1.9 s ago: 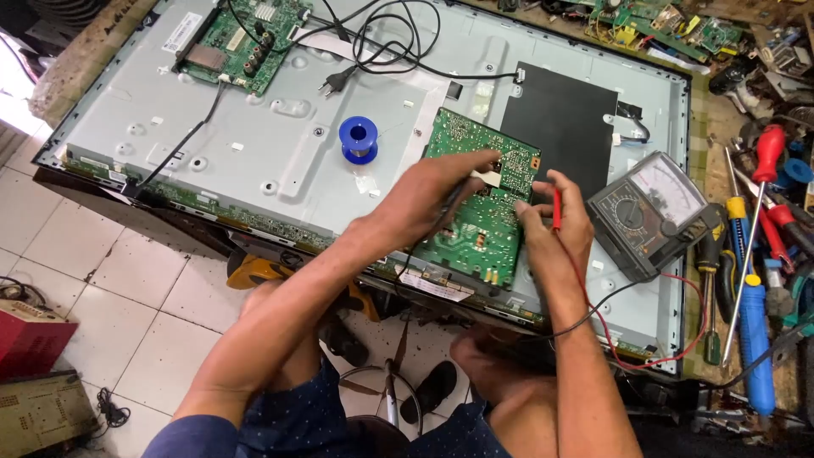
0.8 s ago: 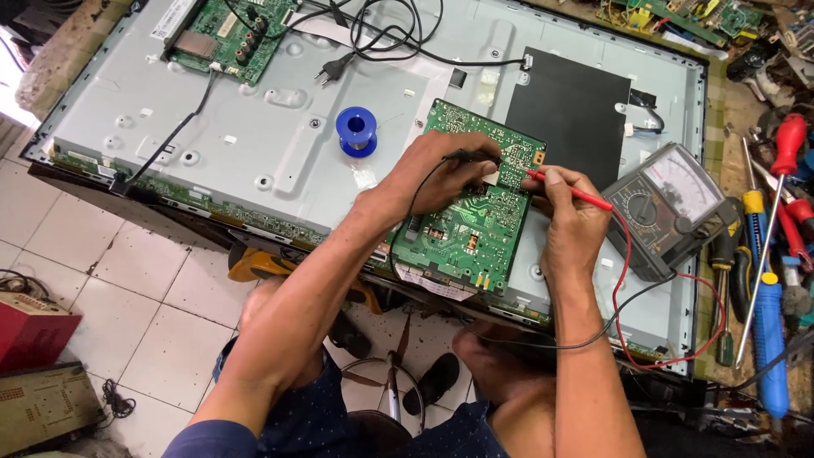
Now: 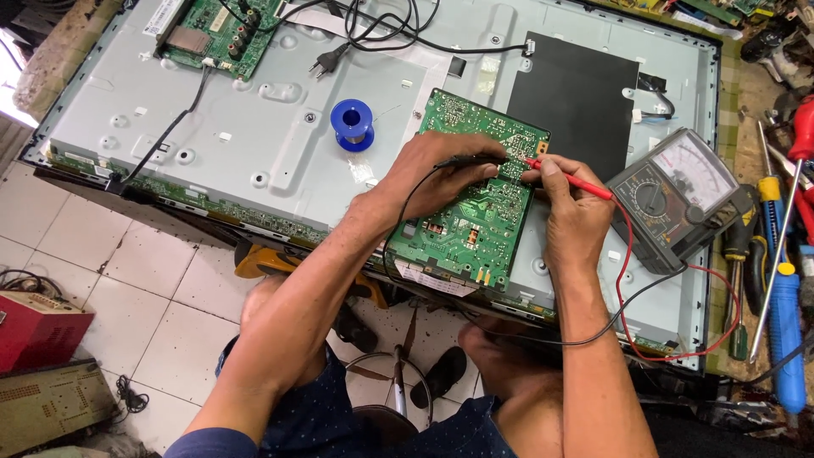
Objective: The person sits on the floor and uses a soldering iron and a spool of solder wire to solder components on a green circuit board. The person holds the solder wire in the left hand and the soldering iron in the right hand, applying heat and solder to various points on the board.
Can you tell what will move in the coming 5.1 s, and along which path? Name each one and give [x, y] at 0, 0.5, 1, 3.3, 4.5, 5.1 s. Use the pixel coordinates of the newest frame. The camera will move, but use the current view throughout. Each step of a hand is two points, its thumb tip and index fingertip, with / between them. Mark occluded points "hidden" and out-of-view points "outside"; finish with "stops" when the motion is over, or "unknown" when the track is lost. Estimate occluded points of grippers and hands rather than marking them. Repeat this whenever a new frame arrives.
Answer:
blue solder wire spool: [352, 123] [352, 123] [352, 123] [351, 113] [460, 145] [467, 147]
orange soldering iron: hidden hidden hidden hidden [642, 248] [613, 245]
left hand: [497, 162]/[514, 154] [500, 165]/[517, 154] [499, 163]/[517, 152] [376, 143]/[363, 99] [469, 159]/[474, 128] [477, 159]/[482, 130]
right hand: [544, 161]/[540, 154] [540, 162]/[538, 155] [544, 161]/[539, 155] outside [633, 236]/[644, 231] [602, 231]/[615, 232]

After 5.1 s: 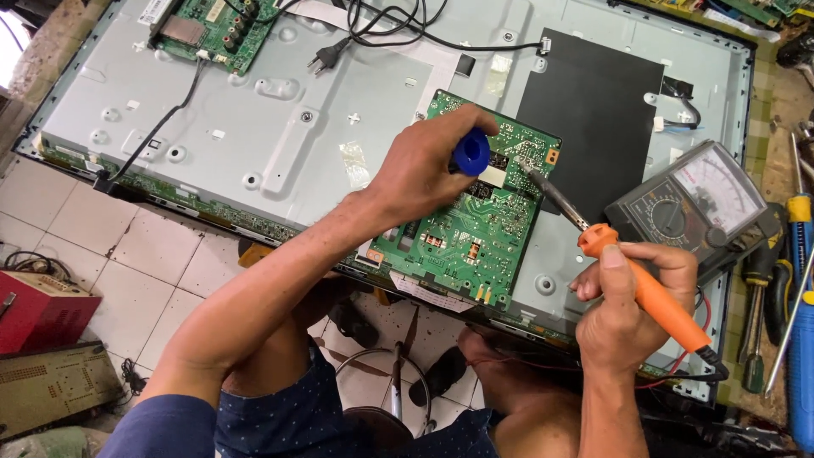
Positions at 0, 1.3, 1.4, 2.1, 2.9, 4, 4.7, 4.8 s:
blue solder wire spool: [472, 153] [478, 156] [478, 156] [476, 155] [476, 152] [492, 155] stops
orange soldering iron: [626, 267] [606, 274] [606, 274] [601, 276] [604, 276] [622, 276] [617, 277] [615, 277]
left hand: [483, 164]/[489, 134] [488, 168]/[495, 138] [488, 168]/[495, 139] [486, 167]/[493, 137] [476, 165]/[496, 129] [502, 166]/[510, 138] stops
right hand: [614, 252]/[629, 253] [587, 258]/[606, 260] [586, 258]/[602, 260] [582, 261]/[598, 261] [589, 258]/[603, 258] [608, 266]/[622, 268] [602, 265]/[617, 265] [600, 266]/[615, 266]

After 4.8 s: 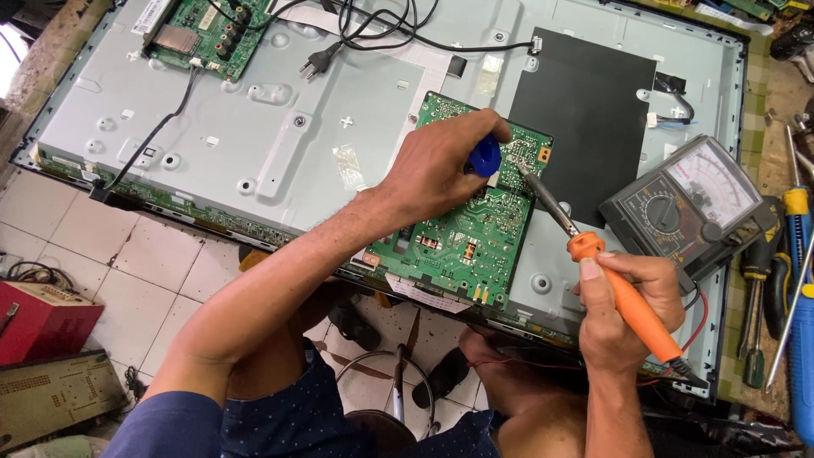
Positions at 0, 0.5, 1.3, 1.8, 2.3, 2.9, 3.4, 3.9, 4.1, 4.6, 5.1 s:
orange soldering iron: [609, 274] [609, 276] [603, 277] [602, 277] [601, 277] [623, 279] [616, 279] [616, 279] [615, 279] [636, 285] [630, 277]
right hand: [594, 263]/[609, 263] [596, 266]/[611, 266] [586, 267]/[603, 265] [585, 268]/[600, 266] [584, 268]/[601, 265] [608, 270]/[622, 268] [603, 269]/[619, 267] [603, 269]/[619, 267] [601, 269]/[618, 267] [624, 277]/[642, 276] [617, 266]/[629, 269]

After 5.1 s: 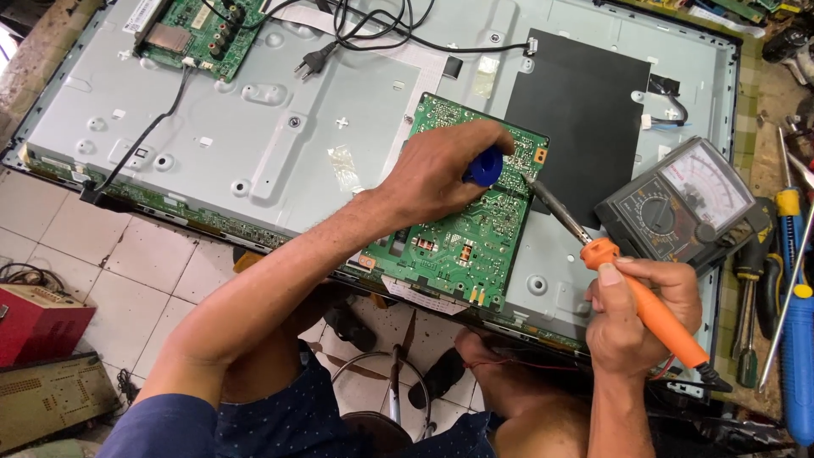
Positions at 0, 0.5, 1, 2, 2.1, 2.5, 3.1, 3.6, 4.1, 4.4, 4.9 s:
orange soldering iron: [625, 280] [626, 280] [627, 280] [632, 279] [633, 278] [631, 279] [617, 273] [631, 267] [633, 265] [635, 265] [642, 266]
right hand: [612, 269]/[623, 272] [612, 270]/[625, 270] [613, 270]/[627, 270] [617, 268]/[630, 269] [616, 267]/[631, 269] [618, 269]/[632, 269] [605, 266]/[618, 264] [613, 263]/[628, 259] [617, 261]/[629, 257] [618, 261]/[630, 256] [625, 266]/[638, 258]

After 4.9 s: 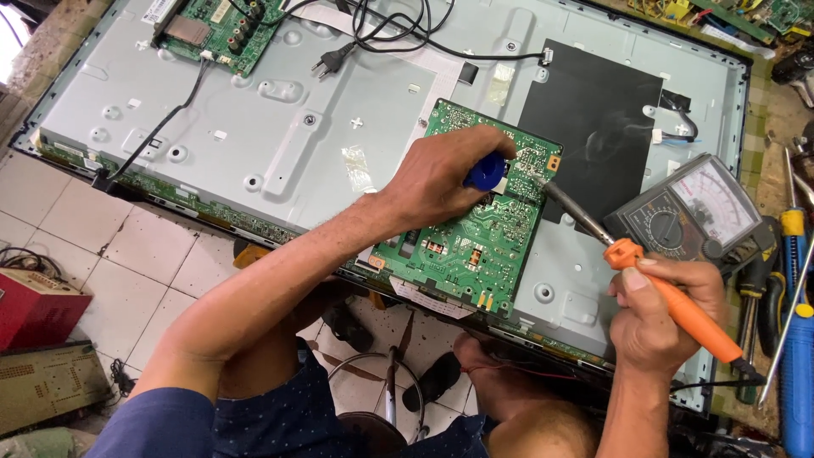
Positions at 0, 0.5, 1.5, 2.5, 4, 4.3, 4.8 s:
blue solder wire spool: [487, 172] [489, 171] [479, 165] [479, 167] [475, 160] stops
orange soldering iron: [651, 279] [643, 277] [639, 277] stops
left hand: [496, 185]/[508, 150] [492, 181]/[509, 152] [486, 172]/[497, 147] stops
right hand: [634, 278]/[647, 271] [624, 275]/[639, 269] [623, 271]/[634, 268] [613, 270]/[625, 265] [620, 269]/[632, 265] stops

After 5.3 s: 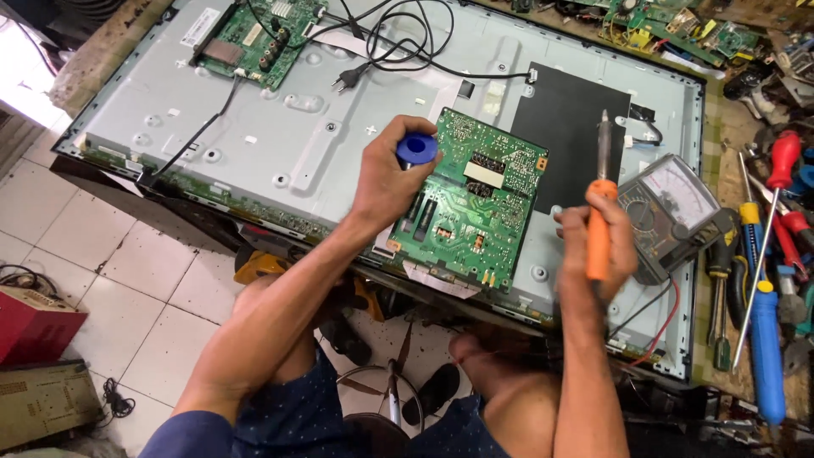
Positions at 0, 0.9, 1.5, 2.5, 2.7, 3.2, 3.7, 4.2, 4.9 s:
blue solder wire spool: [416, 150] [410, 149] [396, 148] [400, 148] [401, 147] [400, 148] [401, 148] [396, 145] [385, 143]
orange soldering iron: [600, 214] [576, 197] [571, 199] [568, 198] [568, 199] [567, 199] [567, 198] [562, 195] [559, 191]
large green circuit board: [474, 201] [477, 191] [471, 185] [468, 190] [468, 190] [467, 191] [465, 191] [461, 194] [453, 200]
left hand: [437, 158]/[433, 132] [437, 141]/[420, 119] [425, 140]/[408, 119] [428, 141]/[412, 120] [430, 143]/[413, 121] [429, 144]/[412, 121] [430, 143]/[413, 120] [425, 142]/[409, 120] [411, 138]/[398, 117]
right hand: [570, 210]/[589, 196] [527, 202]/[572, 180] [523, 205]/[567, 188] [521, 205]/[562, 185] [521, 204]/[563, 184] [520, 205]/[563, 185] [523, 204]/[564, 182] [518, 203]/[558, 181] [518, 204]/[556, 176]

